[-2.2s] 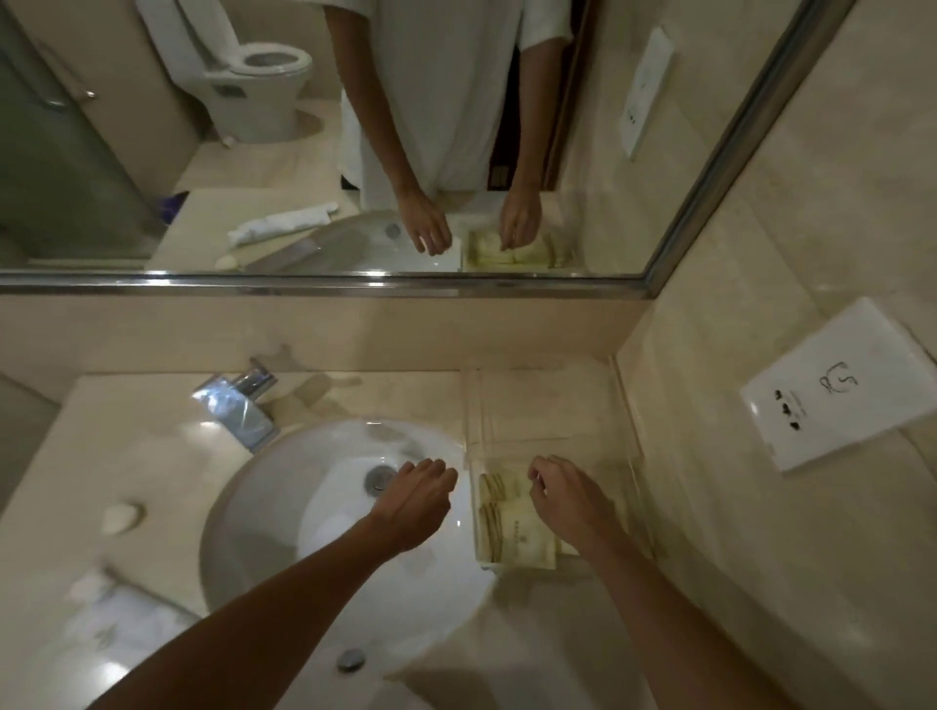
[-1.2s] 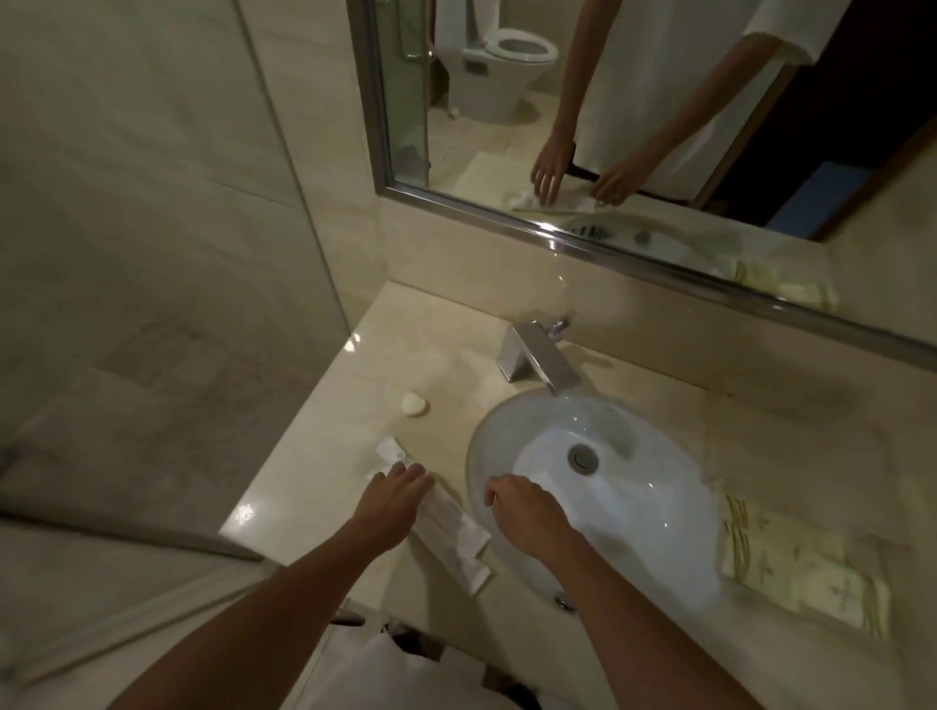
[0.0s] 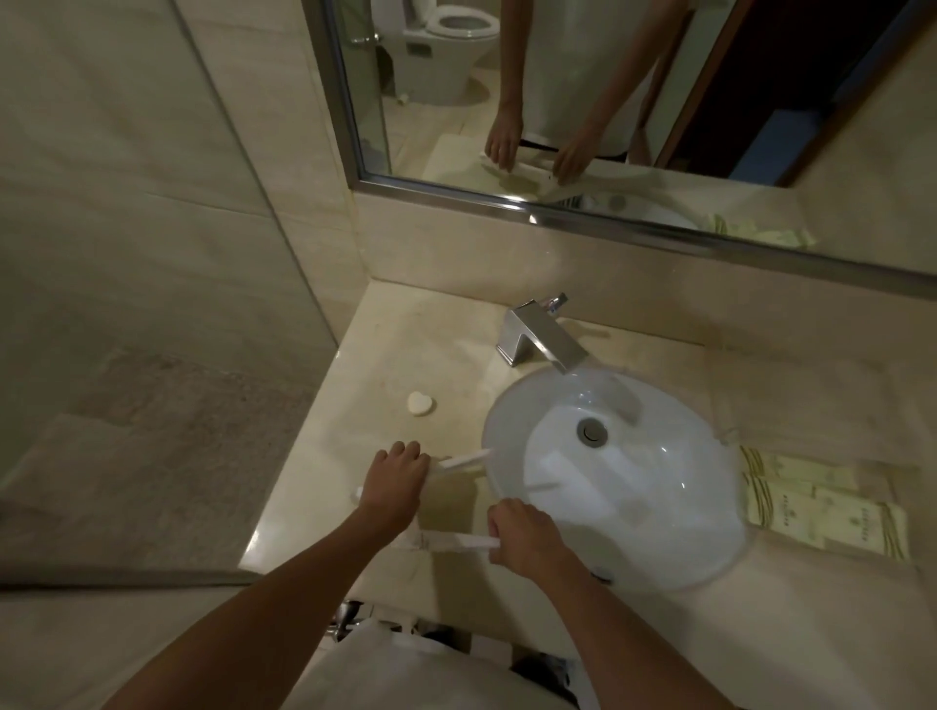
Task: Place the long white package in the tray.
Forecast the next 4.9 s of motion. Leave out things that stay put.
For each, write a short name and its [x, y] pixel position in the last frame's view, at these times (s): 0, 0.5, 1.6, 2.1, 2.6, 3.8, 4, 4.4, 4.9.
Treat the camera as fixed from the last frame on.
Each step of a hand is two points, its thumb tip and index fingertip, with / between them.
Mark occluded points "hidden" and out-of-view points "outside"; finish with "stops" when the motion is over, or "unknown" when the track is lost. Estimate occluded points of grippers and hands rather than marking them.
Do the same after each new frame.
long white package: [430, 471] [534, 443] [687, 416] [686, 413] [708, 427] [814, 455] [811, 454] [801, 451] [796, 449]
long white package: [457, 542] [608, 494] [812, 453] [809, 450] [812, 452] hidden hidden hidden hidden
left hand: [415, 475]/[424, 463] [499, 484]/[514, 462] [662, 440]/[678, 432] [666, 435]/[684, 426] [701, 442]/[711, 434] [801, 461]/[821, 453] [810, 463]/[844, 443] [792, 487]/[828, 469] [786, 476]/[809, 466]
right hand: [493, 547]/[498, 530] [651, 516]/[652, 507] [852, 490]/[843, 473] [861, 483]/[854, 465] [822, 469]/[836, 478] [917, 480]/[920, 492] [921, 484]/[925, 493] [928, 481]/[919, 489] [899, 479]/[903, 491]

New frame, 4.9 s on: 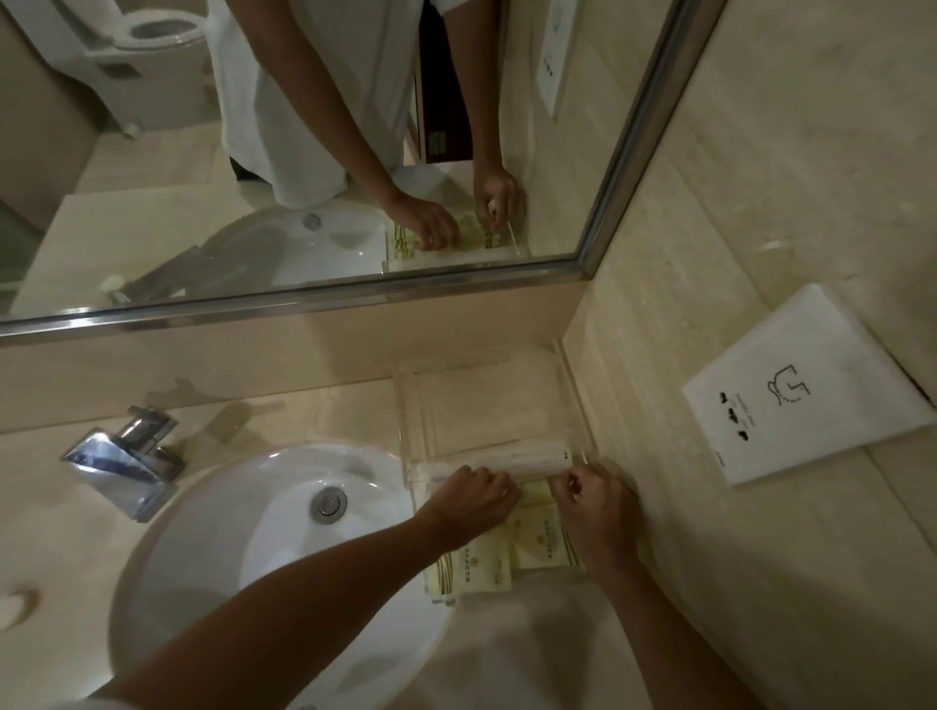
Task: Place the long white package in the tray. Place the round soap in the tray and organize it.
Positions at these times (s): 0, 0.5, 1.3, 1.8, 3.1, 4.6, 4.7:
round white soap: [10, 610] [10, 610] [10, 610] outside [321, 558] [555, 485] [555, 487]
left hand: [473, 513]/[491, 493] [344, 499]/[352, 487] outside outside [235, 586]/[256, 555] [426, 515]/[429, 506] [429, 517]/[433, 507]
right hand: [564, 480]/[568, 493] [475, 477]/[470, 481] [103, 616]/[107, 613] outside [294, 576]/[311, 545] [550, 489]/[557, 474] [551, 490]/[557, 482]

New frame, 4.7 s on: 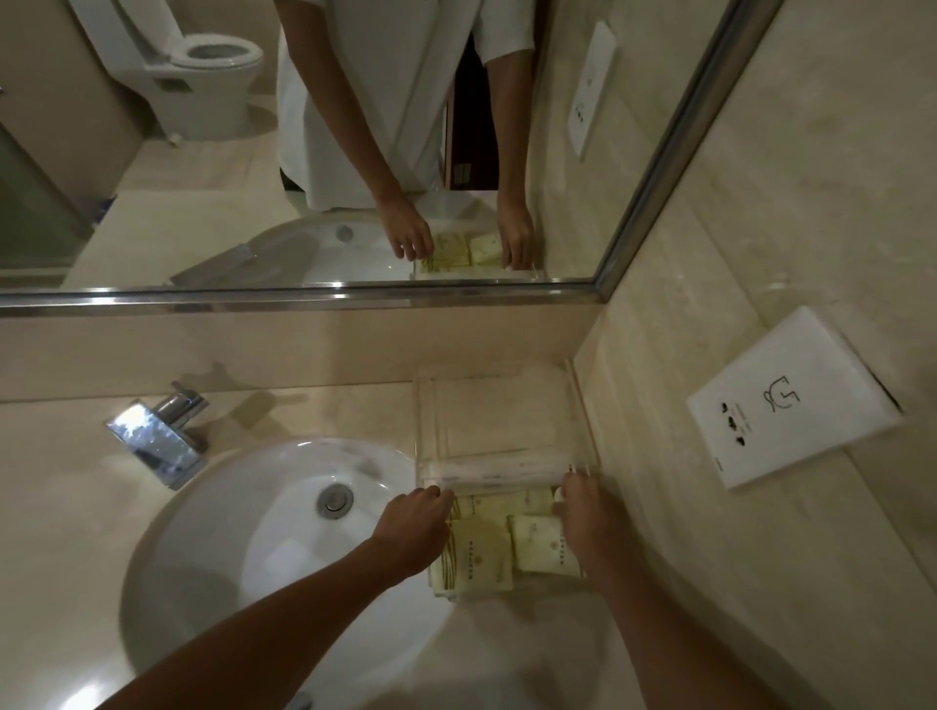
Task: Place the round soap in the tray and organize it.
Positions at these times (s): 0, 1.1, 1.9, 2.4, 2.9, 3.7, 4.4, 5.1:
left hand: [441, 511]/[444, 504] [473, 596]/[480, 539] [486, 573]/[481, 520] [502, 561]/[495, 517] [484, 535]/[474, 490] [488, 566]/[479, 518] [487, 546]/[471, 492] [496, 581]/[500, 529]
right hand: [556, 499]/[562, 492] [534, 574]/[522, 505] [516, 559]/[527, 497] [523, 546]/[531, 501] [518, 519]/[522, 480] [525, 544]/[522, 515] [518, 533]/[526, 503] [535, 559]/[539, 512]

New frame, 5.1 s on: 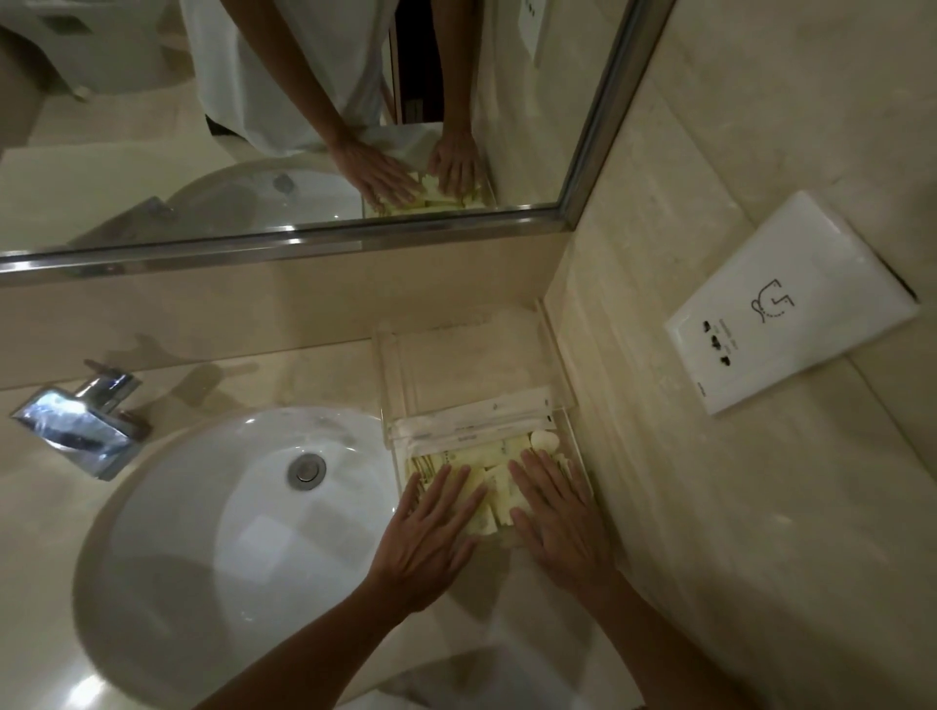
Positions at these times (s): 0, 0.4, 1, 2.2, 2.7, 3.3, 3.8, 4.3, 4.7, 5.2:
clear tray with yellow packets: [489, 480] [489, 480] [489, 480] [486, 477] [482, 441] [478, 424] [476, 418] [477, 417] [472, 397] [470, 378]
left hand: [477, 534]/[477, 482] [471, 530]/[466, 478] [491, 538]/[486, 492] [460, 558]/[462, 487] [448, 524]/[454, 456] [443, 498]/[454, 445] [421, 490]/[456, 441] [440, 488]/[451, 454] [424, 469]/[441, 436] [434, 448]/[430, 414]
right hand: [516, 507]/[517, 460] [504, 498]/[513, 462] [511, 520]/[532, 472] [531, 532]/[523, 474] [525, 500]/[516, 447] [532, 457]/[511, 432] [555, 465]/[509, 438] [536, 468]/[517, 438] [528, 447]/[523, 421] [520, 430]/[511, 395]

